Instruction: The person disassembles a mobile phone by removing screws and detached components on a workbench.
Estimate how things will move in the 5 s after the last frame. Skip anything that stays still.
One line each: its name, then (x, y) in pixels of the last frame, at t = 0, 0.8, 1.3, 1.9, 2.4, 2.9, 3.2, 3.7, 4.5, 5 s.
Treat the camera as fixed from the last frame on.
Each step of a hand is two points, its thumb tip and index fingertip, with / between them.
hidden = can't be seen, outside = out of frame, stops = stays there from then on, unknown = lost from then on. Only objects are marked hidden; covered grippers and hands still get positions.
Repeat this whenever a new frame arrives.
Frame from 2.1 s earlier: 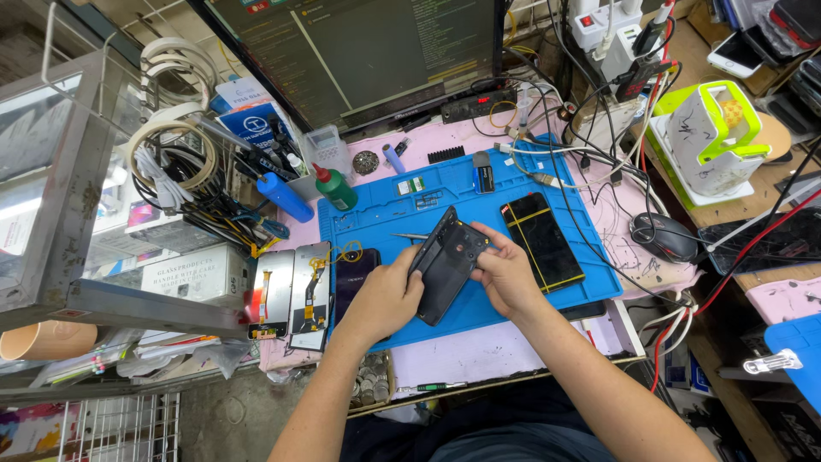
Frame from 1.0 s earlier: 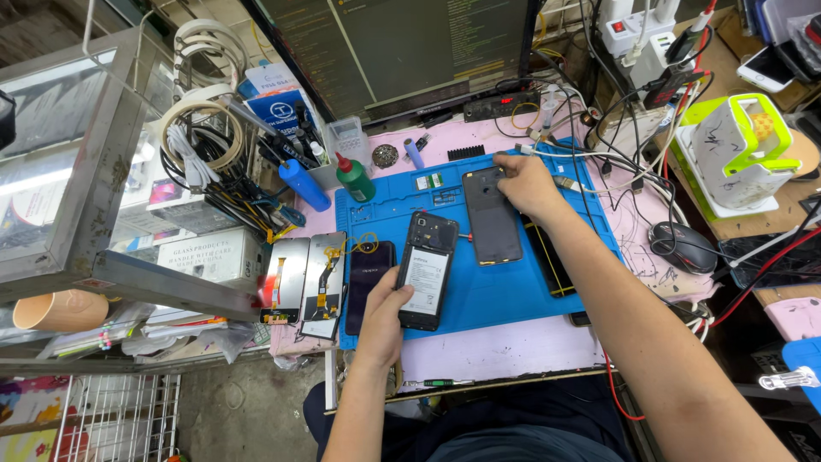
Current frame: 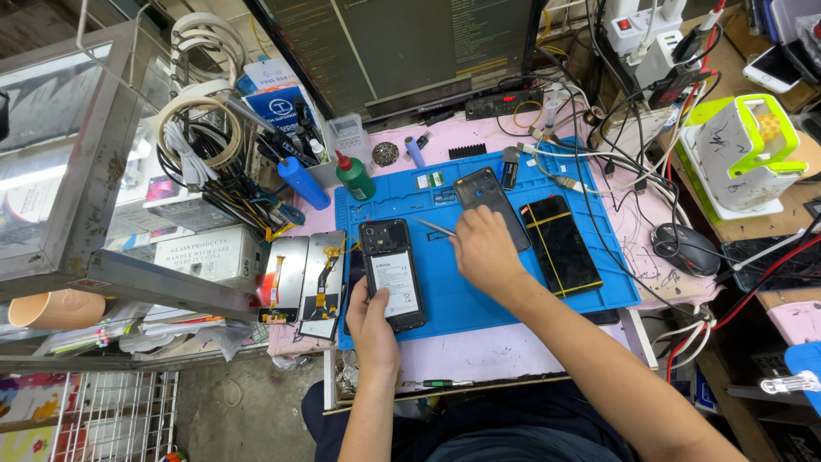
black phone body with white battery label: (391, 273) (464, 285) (465, 292) (465, 292) (465, 292) (465, 292) (465, 292) (465, 292) (467, 291) (466, 274)
dark phone back cover: (489, 203) (489, 203) (489, 203) (468, 201) (459, 198) stops
precision screwdriver with red cap: (439, 228) (559, 256) (559, 247) (549, 250) (542, 251) (537, 252) (534, 250) (530, 256) (524, 246) (519, 260)
left hand: (383, 290)/(385, 272) (457, 272)/(458, 260) (494, 240)/(474, 226) (431, 199)/(439, 178) (426, 185)/(427, 180) (428, 186)/(429, 174) (433, 211)/(435, 207) (443, 240)/(441, 237) (463, 320)/(453, 260) (470, 309)/(450, 248)
right hand: (451, 241)/(457, 235) (540, 273)/(544, 256) (535, 277)/(539, 261) (532, 276)/(534, 261) (531, 276)/(534, 259) (529, 276)/(530, 259) (527, 275)/(528, 258) (526, 277)/(527, 260) (527, 275)/(535, 258) (540, 275)/(548, 263)

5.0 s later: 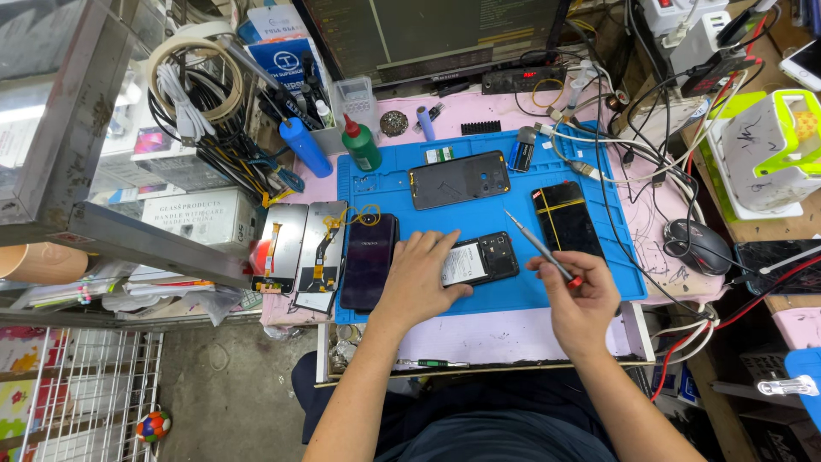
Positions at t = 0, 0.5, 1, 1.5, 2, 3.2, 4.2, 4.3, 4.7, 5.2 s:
black phone body with white battery label: (470, 262) (472, 272) (478, 268) (471, 262) (467, 262) (433, 268) (433, 268) (433, 268) (433, 268) (482, 268)
precision screwdriver with red cap: (544, 250) (557, 262) (561, 258) (532, 267) (526, 265) (486, 278) (491, 281) (496, 279) (497, 281) (519, 258)
left hand: (471, 297)/(456, 233) (466, 304)/(464, 250) (474, 301)/(495, 251) (477, 302)/(480, 232) (479, 301)/(470, 244) (503, 283)/(503, 272) (504, 296)/(500, 273) (503, 297)/(500, 273) (500, 295)/(497, 278) (480, 260)/(489, 243)
right hand: (547, 268)/(556, 256) (564, 259)/(564, 253) (566, 258)/(576, 235) (542, 265)/(551, 239) (529, 268)/(532, 238) (516, 282)/(489, 258) (503, 286)/(487, 268) (499, 279)/(497, 266) (509, 275)/(507, 271) (523, 263)/(519, 257)

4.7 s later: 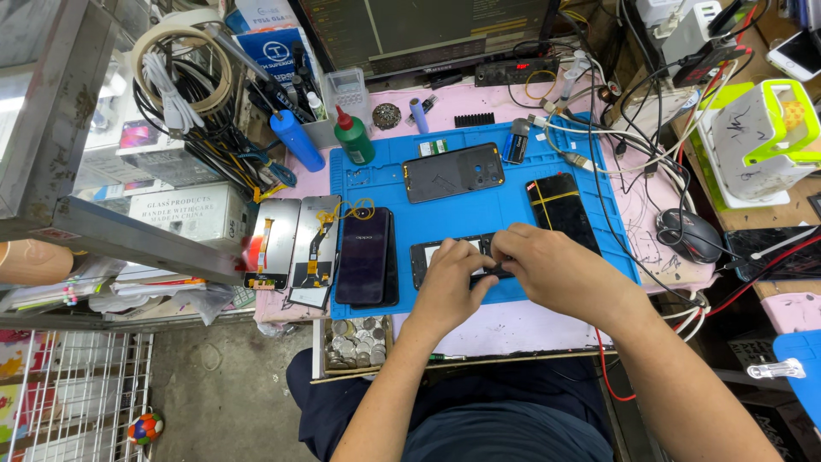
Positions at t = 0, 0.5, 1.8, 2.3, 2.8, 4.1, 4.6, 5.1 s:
black phone body with white battery label: (434, 257) (485, 255) (477, 264) (474, 258) (476, 257) (478, 258) (478, 257) (444, 261)
precision screwdriver with red cap: (495, 269) (517, 246) (500, 250) (532, 261) (514, 246) (532, 254) (531, 253) (514, 253)
left hand: (496, 284)/(493, 267) (476, 249)/(486, 231) (482, 272)/(489, 252) (467, 233)/(465, 229) (495, 258)/(512, 218) (472, 266)/(490, 238) (478, 266)/(494, 236) (527, 259)/(519, 198)
right hand: (508, 264)/(505, 259) (521, 251)/(517, 245) (503, 263)/(501, 247) (537, 265)/(542, 257) (534, 273)/(529, 269) (537, 262)/(539, 251) (538, 256)/(538, 249) (522, 262)/(528, 247)

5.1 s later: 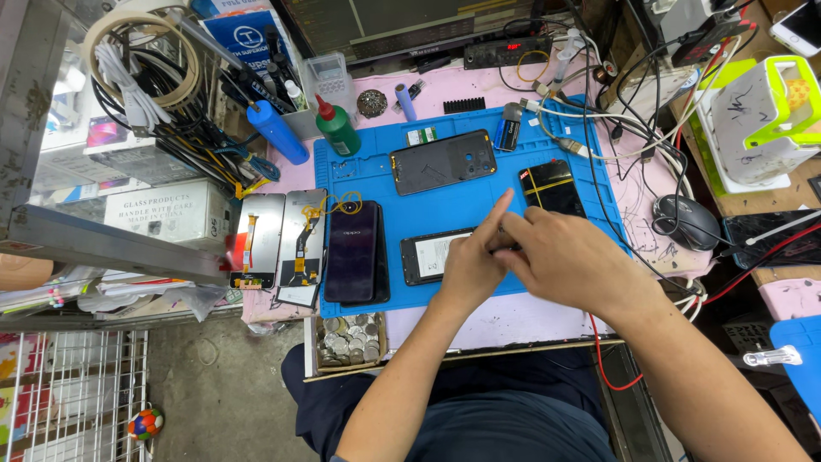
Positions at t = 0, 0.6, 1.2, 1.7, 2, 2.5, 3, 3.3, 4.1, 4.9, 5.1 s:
black phone body with white battery label: (434, 257) (466, 252) (468, 250) (474, 252) (474, 252) (469, 251) (473, 249) (476, 249) (430, 256) (465, 248) (464, 249)
precision screwdriver with red cap: (505, 246) (510, 241) (519, 226) (500, 223) (504, 224) (510, 226) (519, 228) (519, 228) (494, 216) (508, 226) (513, 224)
left hand: (520, 251)/(510, 189) (460, 240)/(460, 213) (461, 242)/(466, 220) (489, 245)/(491, 187) (506, 231)/(494, 165) (470, 243)/(472, 198) (472, 242)/(483, 218) (475, 245)/(488, 217) (512, 236)/(506, 178) (459, 238)/(465, 211) (459, 239)/(466, 214)
right hand: (514, 256)/(520, 239) (540, 257)/(507, 241) (514, 234)/(523, 227) (511, 235)/(501, 227) (493, 236)/(498, 221) (519, 231)/(502, 219) (525, 232)/(525, 225) (524, 231)/(526, 224) (501, 233)/(513, 217) (512, 229)/(507, 213) (515, 236)/(506, 214)

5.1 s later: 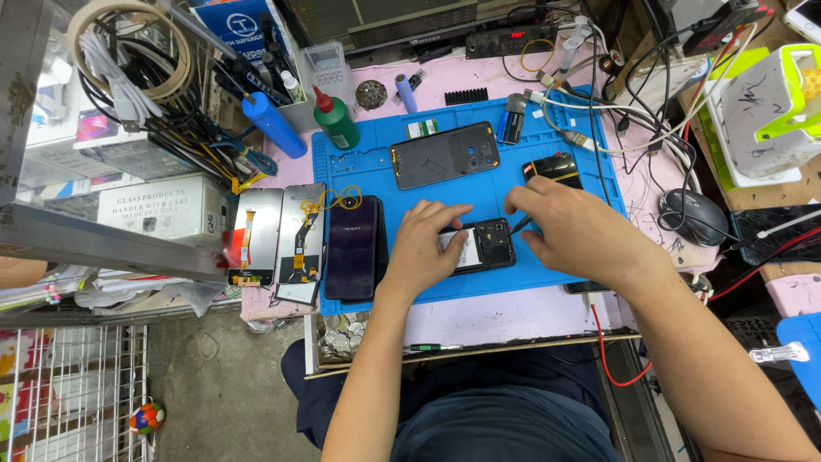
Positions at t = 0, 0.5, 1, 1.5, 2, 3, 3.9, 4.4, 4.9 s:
black phone body with white battery label: (470, 248) (471, 251) (469, 252) (474, 260) (474, 260) (468, 253) (492, 252) (473, 263) (473, 263)
precision screwdriver with red cap: (521, 223) (507, 214) (476, 213) (478, 205) (485, 215) (507, 207) (509, 217) (505, 221) (505, 204)
left hand: (464, 237)/(472, 211) (463, 232)/(472, 209) (465, 232)/(456, 175) (497, 221)/(454, 149) (505, 227)/(470, 143) (470, 216)/(468, 216) (486, 228)/(478, 223) (425, 171)/(433, 165) (507, 221)/(493, 153)
right hand: (524, 236)/(514, 213) (500, 224)/(506, 215) (493, 230)/(488, 222) (487, 215)/(485, 198) (485, 214)/(479, 198) (506, 209)/(514, 197) (509, 221)/(511, 214) (513, 221)/(508, 212) (499, 221)/(498, 205)

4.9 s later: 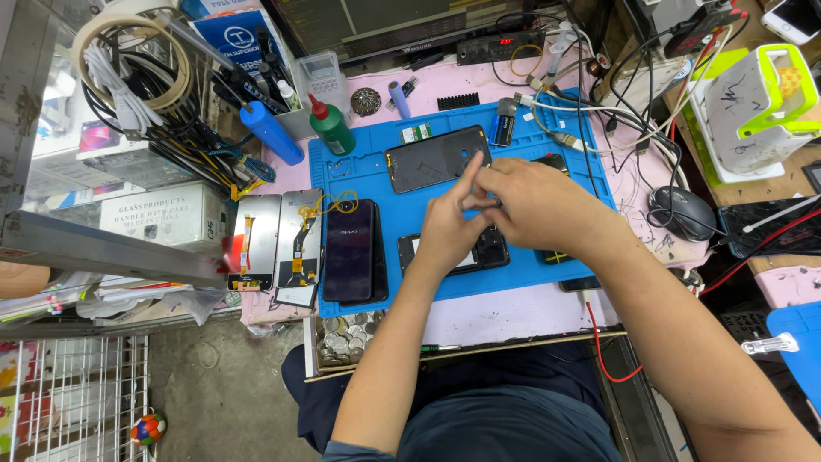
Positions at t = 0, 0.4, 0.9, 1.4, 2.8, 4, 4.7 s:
precision screwdriver with red cap: (493, 199) (498, 208) (500, 206) (510, 214) (507, 211) (505, 217) (469, 224)
left hand: (496, 217)/(480, 152) (465, 222)/(477, 196) (489, 220)/(484, 215) (476, 219)/(482, 212) (470, 212)/(458, 179) (457, 229)/(459, 224) (458, 229)/(458, 225)
right hand: (487, 215)/(486, 200) (494, 218)/(495, 204) (501, 208)/(511, 202) (510, 217)/(519, 210) (508, 222)/(500, 204) (499, 231)/(502, 222) (471, 233)/(493, 222)

